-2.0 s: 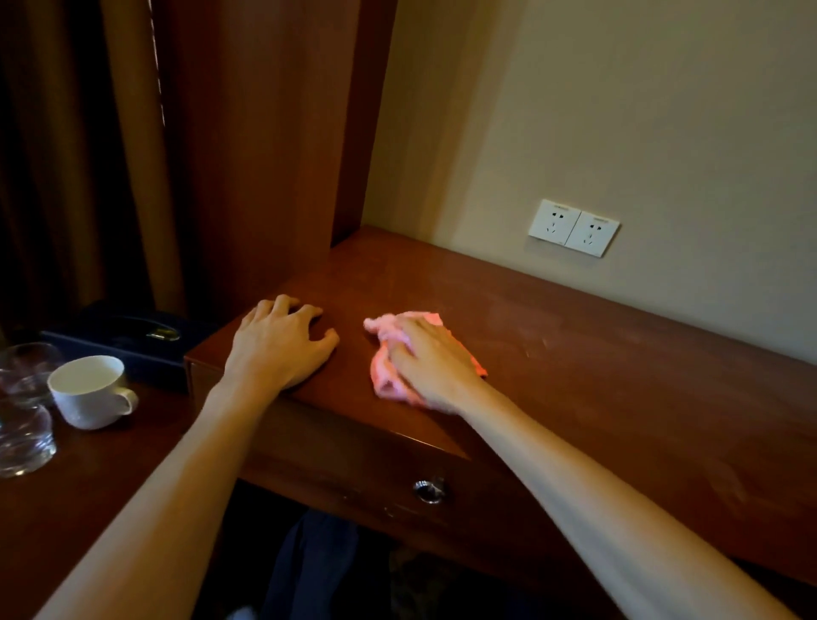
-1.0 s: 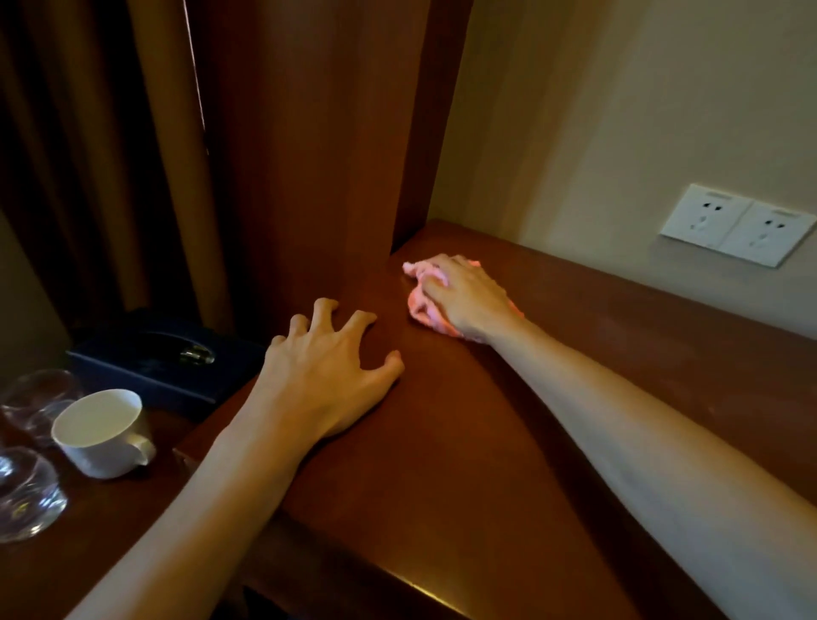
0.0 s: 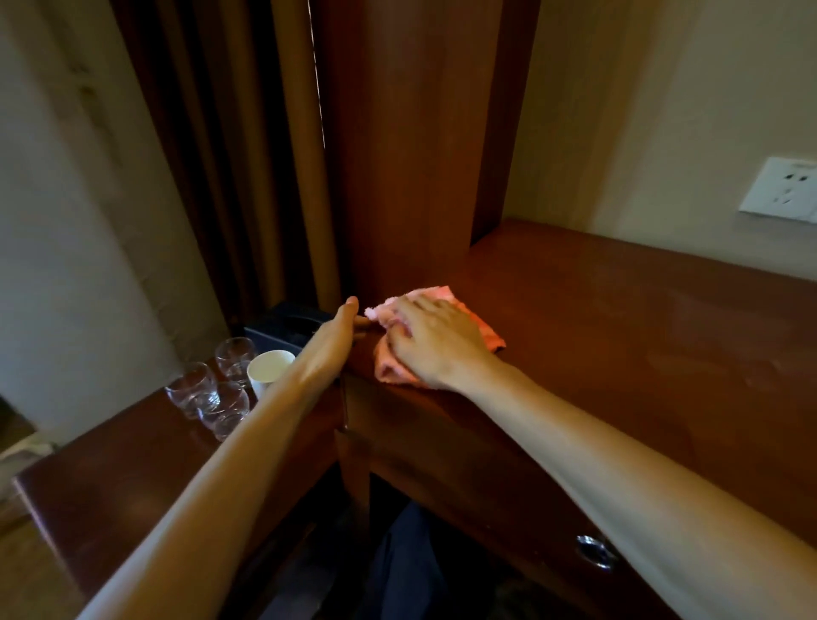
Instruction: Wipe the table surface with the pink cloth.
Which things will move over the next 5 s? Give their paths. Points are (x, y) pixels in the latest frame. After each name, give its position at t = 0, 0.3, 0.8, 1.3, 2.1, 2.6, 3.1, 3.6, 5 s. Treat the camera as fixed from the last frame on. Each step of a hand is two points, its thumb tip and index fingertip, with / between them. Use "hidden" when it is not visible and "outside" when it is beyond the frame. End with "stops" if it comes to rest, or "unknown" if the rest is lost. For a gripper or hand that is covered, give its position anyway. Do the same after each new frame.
pink cloth: (401, 330) (443, 351) (504, 286) (498, 240) (508, 252) (509, 240) (495, 257) (521, 239) (554, 244)
left hand: (356, 297)/(387, 329) (400, 292)/(397, 317) (491, 267)/(473, 266) (491, 273)/(472, 260) (492, 276)/(472, 260) (493, 275)/(473, 257) (493, 277)/(473, 259) (494, 275)/(474, 257) (532, 285)/(516, 264)
right hand: (394, 325)/(383, 310) (443, 339)/(413, 326) (498, 267)/(488, 261) (496, 227)/(486, 228) (503, 241)/(493, 235) (504, 226)/(492, 231) (492, 251)/(473, 243) (519, 218)/(517, 221) (556, 230)/(546, 235)

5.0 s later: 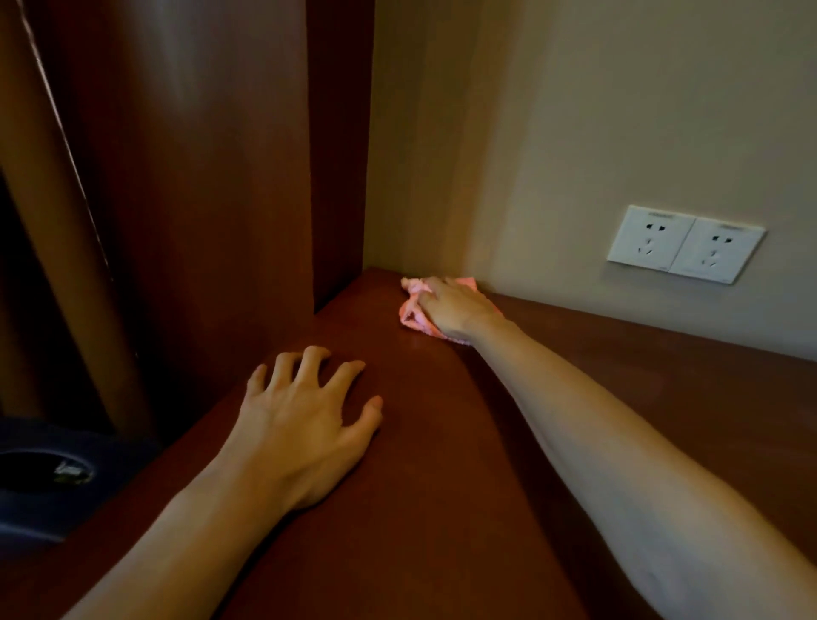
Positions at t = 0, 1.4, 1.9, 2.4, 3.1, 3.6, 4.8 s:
pink cloth: (423, 304) (483, 425) outside (634, 607) outside outside (506, 353)
left hand: (384, 394)/(366, 351) (385, 454)/(361, 400) (386, 461)/(360, 406) (383, 472)/(348, 416) (555, 598)/(509, 496) (556, 612)/(508, 502) (542, 463)/(493, 394)
right hand: (422, 288)/(413, 291) (482, 400)/(447, 378) (571, 588)/(507, 529) (626, 577)/(574, 518) outside outside (503, 348)/(475, 337)

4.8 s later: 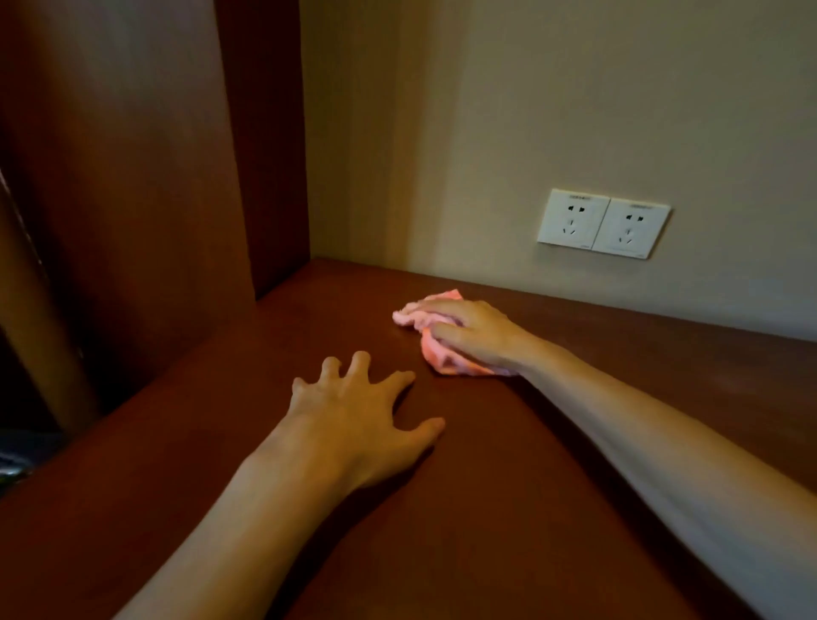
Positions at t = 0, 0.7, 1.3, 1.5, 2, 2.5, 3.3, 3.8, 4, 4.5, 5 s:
pink cloth: (434, 330) (427, 307) (498, 410) (562, 561) (465, 362) (424, 325) outside (521, 324) (522, 328) outside (587, 409)
left hand: (446, 422)/(414, 366) (445, 419)/(415, 364) (452, 423)/(414, 368) (452, 424)/(411, 369) (445, 419)/(414, 365) (444, 422)/(417, 369) (577, 475)/(547, 417) (569, 458)/(553, 399) (563, 457)/(548, 403) (563, 458)/(532, 415) (571, 485)/(543, 426)
right hand: (430, 325)/(406, 316) (422, 284)/(412, 286) (501, 386)/(494, 379) (563, 544)/(520, 481) (460, 342)/(457, 334) (421, 309)/(406, 315) outside/(619, 563) (522, 305)/(510, 308) (527, 316)/(511, 317) outside/(631, 556) (588, 385)/(570, 374)

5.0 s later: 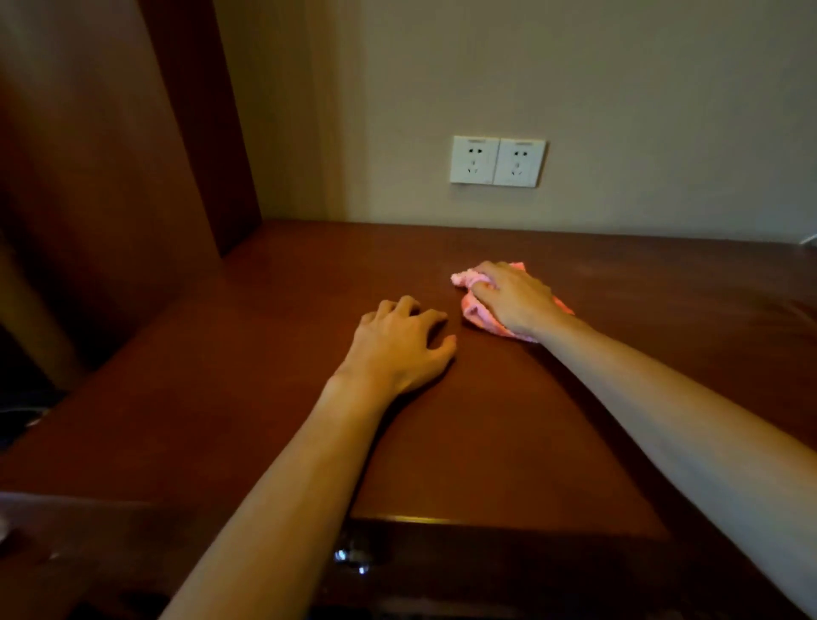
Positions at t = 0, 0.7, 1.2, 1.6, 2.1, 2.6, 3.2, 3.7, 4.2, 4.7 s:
pink cloth: (480, 298) (510, 375) (499, 299) (492, 282) (582, 415) (544, 266) (629, 419) (594, 292) (587, 281) (640, 381)
left hand: (457, 336)/(445, 309) (461, 333)/(447, 309) (461, 332)/(449, 305) (465, 332)/(452, 300) (502, 334)/(494, 302) (524, 321)/(513, 296) (525, 330)/(510, 306) (529, 318)/(505, 296) (523, 316)/(500, 286) (524, 322)/(493, 294)
right hand: (477, 280)/(469, 276) (516, 363)/(489, 343) (497, 277)/(490, 279) (497, 261)/(493, 267) (565, 392)/(536, 381) (537, 249)/(536, 254) (625, 405)/(593, 374) (594, 273)/(580, 276) (593, 262)/(576, 261) (635, 368)/(611, 349)

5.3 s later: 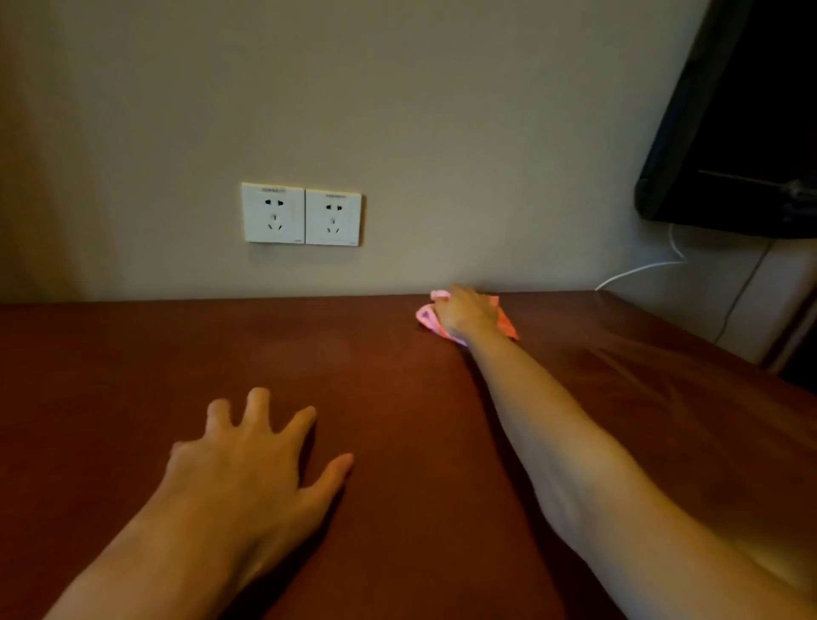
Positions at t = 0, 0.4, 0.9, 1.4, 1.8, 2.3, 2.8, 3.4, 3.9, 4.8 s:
pink cloth: (442, 314) (486, 430) (593, 496) (475, 320) (530, 398) (591, 464) (527, 370) (592, 580) (611, 422) (698, 529)
left hand: (357, 456)/(319, 390) (363, 454)/(319, 410) (520, 442)/(480, 408) (509, 431)/(477, 396) (508, 439)/(484, 406) (508, 447)/(477, 408) (502, 443)/(473, 411) (535, 475)/(504, 447) (566, 502)/(521, 430) (698, 569)/(602, 454)
right hand: (432, 309)/(435, 313) (489, 417)/(448, 399) (583, 481)/(542, 451) (473, 307)/(467, 311) (538, 385)/(500, 370) (591, 445)/(563, 424) (532, 351)/(511, 347) (595, 551)/(542, 521) (620, 399)/(578, 384) (700, 509)/(643, 464)

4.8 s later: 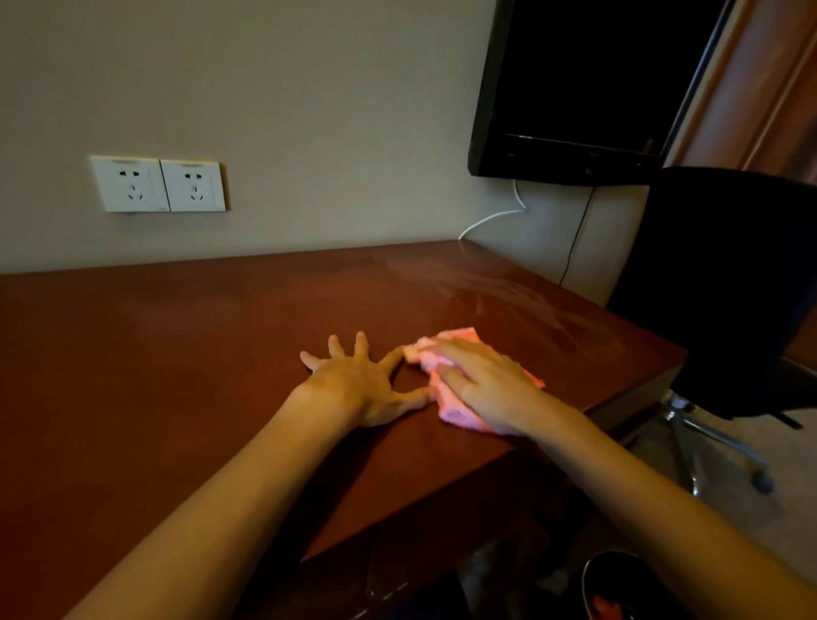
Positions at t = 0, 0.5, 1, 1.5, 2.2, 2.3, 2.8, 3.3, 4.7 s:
pink cloth: (446, 376) (421, 390) (337, 275) (360, 308) (359, 309) (352, 288) (361, 280) (405, 407) (404, 365)
left hand: (434, 395)/(401, 344) (358, 353)/(330, 314) (355, 352)/(329, 311) (357, 350)/(329, 311) (349, 346)/(328, 313) (349, 345)/(328, 311) (350, 345)/(331, 311) (356, 331)/(332, 304) (357, 335)/(346, 314)
right hand: (446, 363)/(416, 342) (412, 374)/(379, 359) (325, 270)/(321, 264) (357, 291)/(339, 288) (348, 284)/(343, 287) (340, 270)/(339, 272) (349, 269)/(352, 273) (397, 387)/(360, 369) (403, 352)/(375, 338)

